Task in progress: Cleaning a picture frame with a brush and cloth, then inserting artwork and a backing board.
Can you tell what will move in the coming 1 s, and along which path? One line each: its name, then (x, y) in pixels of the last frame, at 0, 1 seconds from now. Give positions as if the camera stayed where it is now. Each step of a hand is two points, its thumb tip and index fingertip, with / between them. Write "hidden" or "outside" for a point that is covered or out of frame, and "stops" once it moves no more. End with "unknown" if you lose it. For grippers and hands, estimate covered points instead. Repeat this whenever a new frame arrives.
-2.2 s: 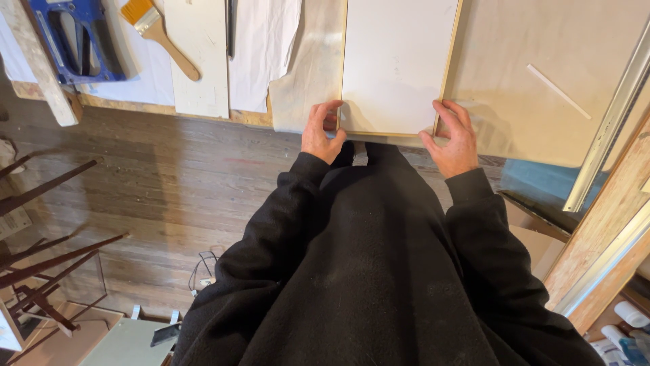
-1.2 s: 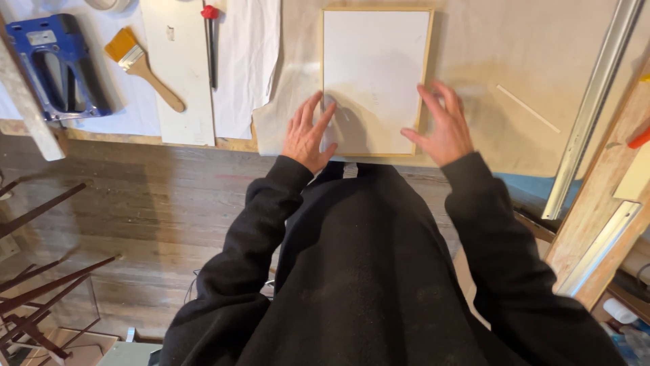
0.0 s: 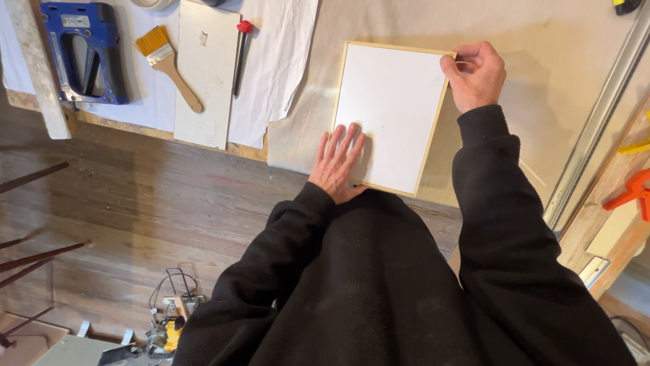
wooden picture frame with colorful artwork: (389, 118) (323, 84)
left hand: (360, 184)/(361, 133) (322, 185)/(329, 181)
right hand: (447, 62)/(458, 57) outside/(342, 5)

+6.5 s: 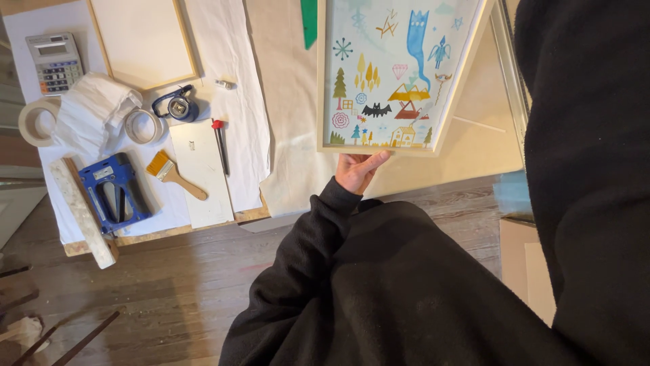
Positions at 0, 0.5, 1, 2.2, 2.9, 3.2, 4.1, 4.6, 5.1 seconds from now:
wooden picture frame with colorful artwork: (394, 66) (397, 68) (373, 64) (377, 66) (365, 71) (359, 69) (358, 75) (362, 73) (363, 70)
left hand: (386, 157)/(377, 130) (390, 158)/(381, 130) (367, 159)/(357, 127) (351, 164)/(351, 139) (290, 83)/(304, 68) (282, 84)/(293, 66) stops

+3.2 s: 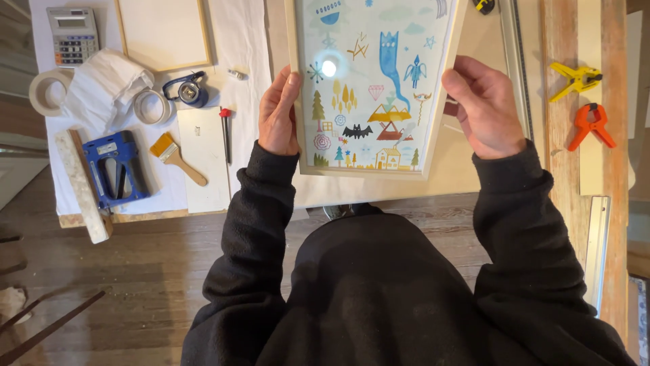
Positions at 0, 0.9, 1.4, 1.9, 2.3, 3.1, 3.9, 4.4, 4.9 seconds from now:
right hand: (448, 80)/(436, 63) (444, 93)/(441, 64) (449, 90)/(444, 63) (451, 82)/(445, 61) (451, 80)/(442, 62) stops

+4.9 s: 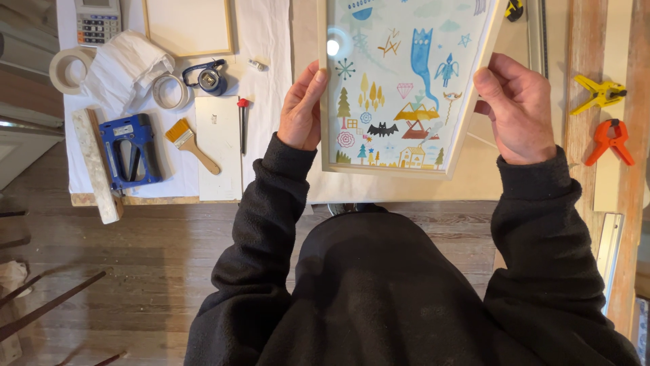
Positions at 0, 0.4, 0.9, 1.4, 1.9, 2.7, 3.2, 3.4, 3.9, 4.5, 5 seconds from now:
wooden picture frame with colorful artwork: (402, 76) (405, 77) (407, 86) (396, 86) (400, 88) (399, 90) (403, 90) (402, 90) (407, 87) (400, 91) (388, 94)
left hand: (319, 78)/(334, 64) (320, 77)/(335, 63) (316, 75)/(333, 59) (309, 77)/(324, 63) (316, 78)/(335, 72) (317, 82)/(337, 76) (317, 83)/(338, 78) (317, 83)/(337, 75) (317, 86)/(333, 68) (319, 90)/(332, 75) (316, 94)/(325, 84)
right hand: (479, 79)/(470, 62) (483, 81)/(474, 65) (484, 99)/(485, 69) (467, 109)/(470, 80) (471, 113)/(474, 79) (460, 124)/(467, 86) (465, 123)/(472, 88) (467, 120)/(473, 85) (483, 106)/(482, 77) (475, 96)/(466, 78) (452, 98)/(447, 85)

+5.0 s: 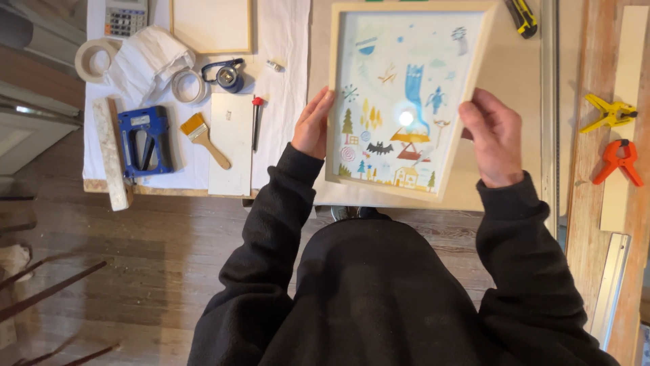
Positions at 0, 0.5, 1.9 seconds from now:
wooden picture frame with colorful artwork: (399, 100) (378, 137) (375, 135)
left hand: (328, 96)/(338, 86) (335, 130)/(336, 124) (337, 137)/(334, 143)
right hand: (463, 106)/(459, 93) (417, 132)/(423, 121) (411, 150)/(418, 154)

